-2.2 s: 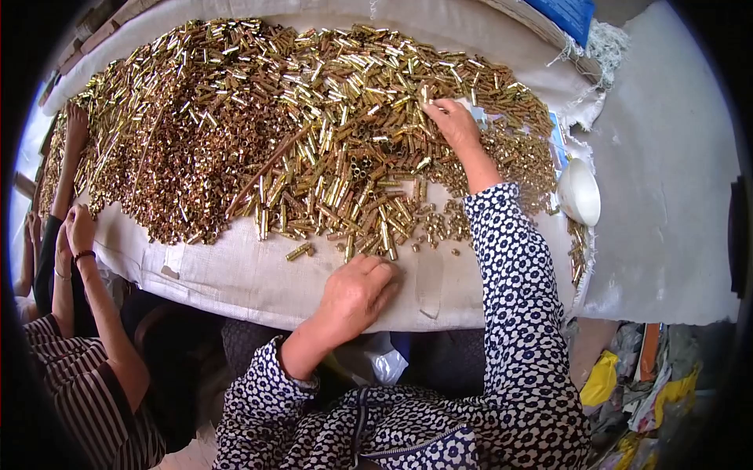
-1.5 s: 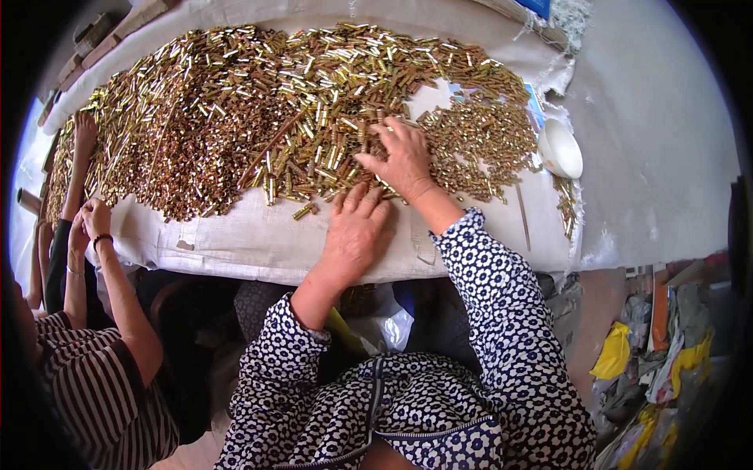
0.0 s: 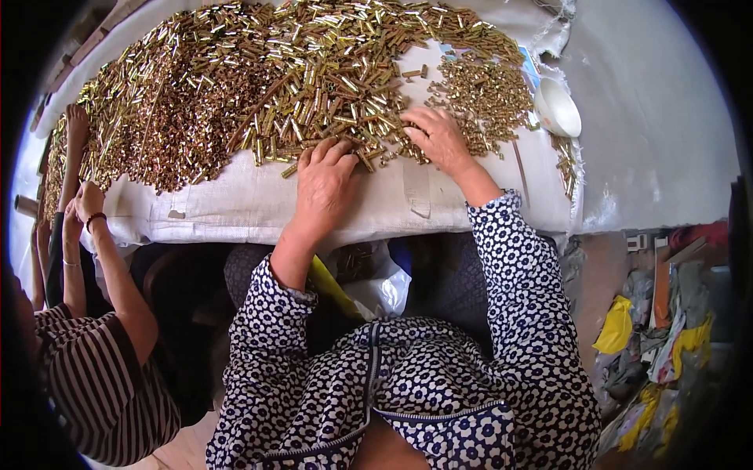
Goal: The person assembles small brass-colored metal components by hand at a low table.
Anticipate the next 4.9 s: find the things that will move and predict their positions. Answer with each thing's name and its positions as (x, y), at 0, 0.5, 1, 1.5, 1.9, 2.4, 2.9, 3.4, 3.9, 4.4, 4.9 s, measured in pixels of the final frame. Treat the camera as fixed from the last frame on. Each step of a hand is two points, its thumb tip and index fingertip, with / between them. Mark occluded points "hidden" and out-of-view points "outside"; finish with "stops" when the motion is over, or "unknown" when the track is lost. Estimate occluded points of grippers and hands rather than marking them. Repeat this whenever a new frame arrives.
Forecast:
brass tube: hidden hidden hidden (365, 206) (374, 214) (373, 217) (380, 212) (383, 217) stops
left hand: (355, 175)/(356, 157) (327, 179)/(326, 175) (350, 188)/(353, 182) (360, 212)/(361, 202) (370, 220)/(368, 213) (365, 213)/(366, 209) (370, 207)/(373, 206) (373, 210)/(380, 211) (373, 219)/(379, 219) stops
right hand: (408, 131)/(404, 115) (428, 187)/(431, 176) (422, 195)/(420, 189) (395, 213)/(394, 206) (389, 223)/(389, 214) (389, 225)/(387, 214) (393, 220)/(391, 210) (397, 223)/(397, 212) (404, 227)/(398, 222) (399, 229)/(395, 223) (396, 230)/(394, 223)

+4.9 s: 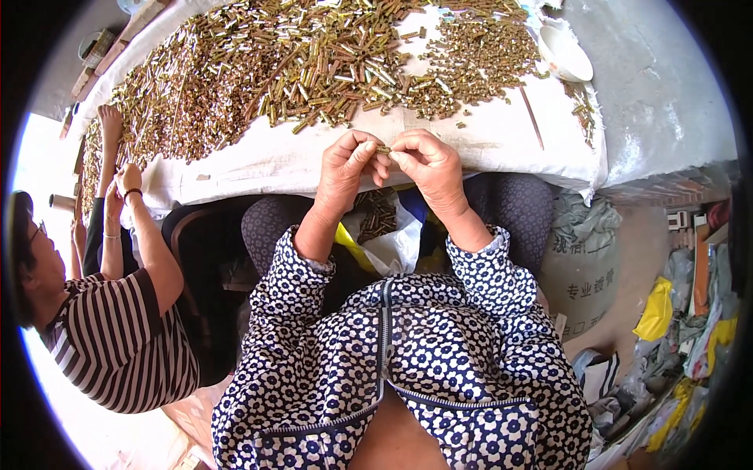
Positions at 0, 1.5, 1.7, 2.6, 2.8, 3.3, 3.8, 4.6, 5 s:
brass tube: hidden hidden (370, 132) (372, 149) (374, 147) hidden hidden hidden hidden
left hand: (369, 140)/(378, 145) (379, 144)/(382, 148) (369, 131)/(371, 132) (362, 142)/(366, 144) (364, 141)/(368, 142) (392, 152)/(392, 152) (370, 112)/(374, 108) (365, 120)/(364, 115) (366, 145)/(366, 137)
right hand: (397, 155)/(394, 148) (432, 132)/(429, 128) (430, 136)/(424, 131) (385, 152)/(388, 145) (385, 152)/(387, 146) (413, 143)/(409, 137) (424, 117)/(426, 115) (419, 130)/(414, 124) (395, 139)/(391, 136)

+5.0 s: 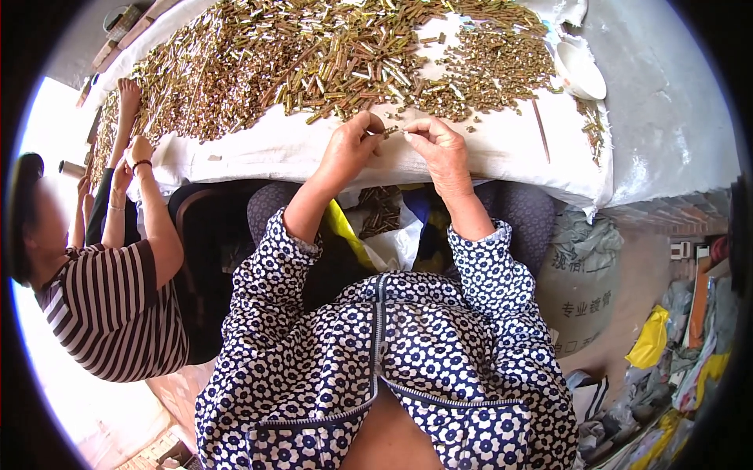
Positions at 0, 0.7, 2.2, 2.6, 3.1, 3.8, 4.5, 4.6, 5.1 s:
brass tube: (389, 130) (392, 139) (399, 144) (395, 156) hidden hidden hidden hidden hidden
left hand: (379, 138)/(380, 130) (381, 141)/(382, 138) (398, 136)/(398, 140) (389, 144)/(391, 150) (386, 198)/(384, 196) (349, 101)/(350, 101) (377, 224)/(374, 220) (373, 235)/(367, 230) (372, 240)/(369, 232)
right hand: (409, 135)/(405, 131) (409, 144)/(405, 136) (448, 137)/(447, 133) (442, 140)/(444, 138) (436, 138)/(435, 132) (457, 126)/(456, 116) (390, 240)/(391, 228) (392, 246)/(390, 234) (417, 204)/(417, 191)

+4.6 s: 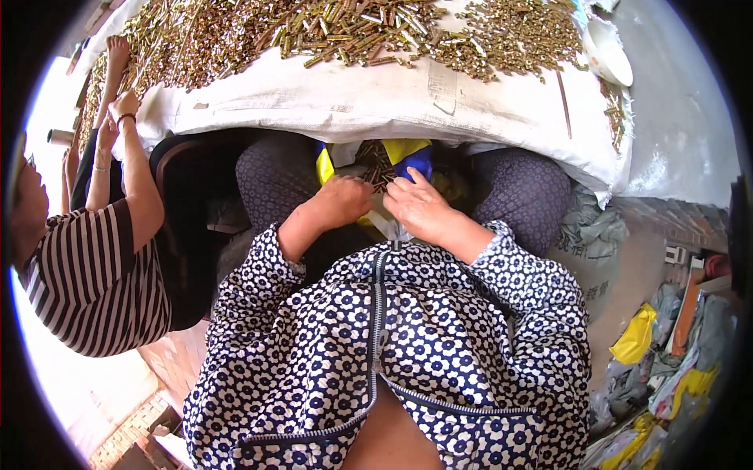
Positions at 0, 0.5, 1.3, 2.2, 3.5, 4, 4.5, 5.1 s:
white, yellow and blue plastic bag: (376, 186) (377, 185) (390, 182) (408, 193) (420, 196) (403, 186) (393, 195) (382, 197)
left hand: (374, 202)/(366, 195) (371, 205)/(368, 196) (387, 200)/(386, 199) (399, 210)/(400, 208) (361, 186)/(363, 171) (320, 178)/(326, 165) (277, 168)/(280, 161) (281, 151)/(279, 151)
right hand: (396, 216)/(395, 201) (428, 165)/(429, 151) (450, 160)/(452, 158) (476, 180)/(481, 158) (457, 161)/(455, 150) (475, 160)/(473, 151) (504, 192)/(500, 185) (474, 213)/(466, 203)

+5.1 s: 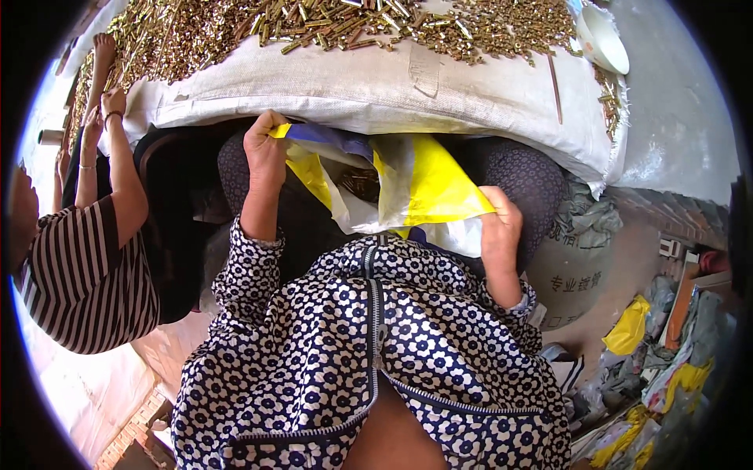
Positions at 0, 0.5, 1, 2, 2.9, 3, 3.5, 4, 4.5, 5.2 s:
white, yellow and blue plastic bag: (386, 186) (405, 180) (387, 172) (395, 168) (406, 168) (409, 161) (400, 171) stops
brass tube: hidden hidden hidden hidden (393, 36) (393, 36) (393, 36) (392, 42) (388, 71) (397, 73)
small brass cone nut: hidden hidden hidden hidden hidden hidden hidden (477, 68) (415, 75) (410, 75)
left hand: (286, 132)/(284, 131) (311, 135)/(316, 125) (373, 196)/(386, 178) (368, 129)/(363, 115) (401, 167)/(405, 156) (393, 194)/(399, 188) (399, 66)/(400, 57) (385, 49)/(385, 41) (384, 77)/(384, 73) (387, 76)/(389, 72)
right hand: (480, 204)/(472, 193) (501, 172)/(503, 158) (422, 188)/(418, 172) (420, 136)/(424, 128) (422, 216)/(418, 208) (444, 183)/(444, 176) (497, 73)/(495, 62) (485, 72)/(485, 66) (422, 78)/(421, 74) (423, 78)/(417, 74)

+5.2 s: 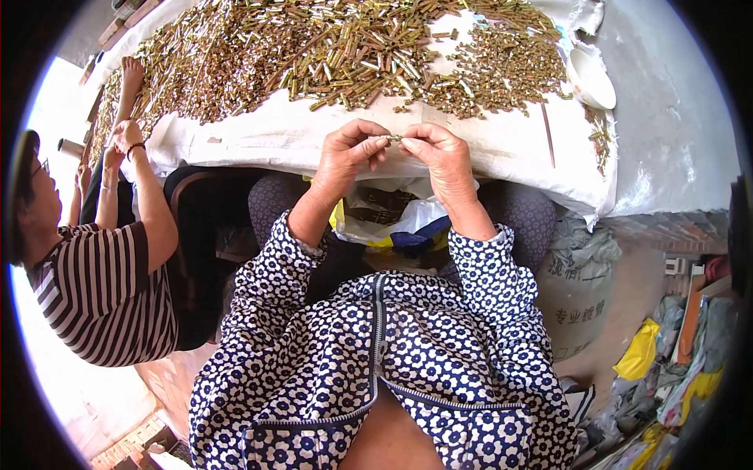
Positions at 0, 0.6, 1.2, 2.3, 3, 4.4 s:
brass tube: hidden hidden hidden hidden (371, 106) (396, 134)
small brass cone nut: hidden hidden hidden hidden (457, 117) (406, 136)
left hand: (382, 140)/(384, 136) (387, 135)/(392, 135) (390, 126)/(394, 132) (401, 76)/(409, 72) (373, 106)/(377, 101) (381, 127)/(386, 126)
right hand: (409, 141)/(405, 137) (419, 142)/(412, 137) (414, 142)/(411, 135) (473, 114)/(472, 111) (466, 120)/(464, 114) (413, 138)/(410, 132)

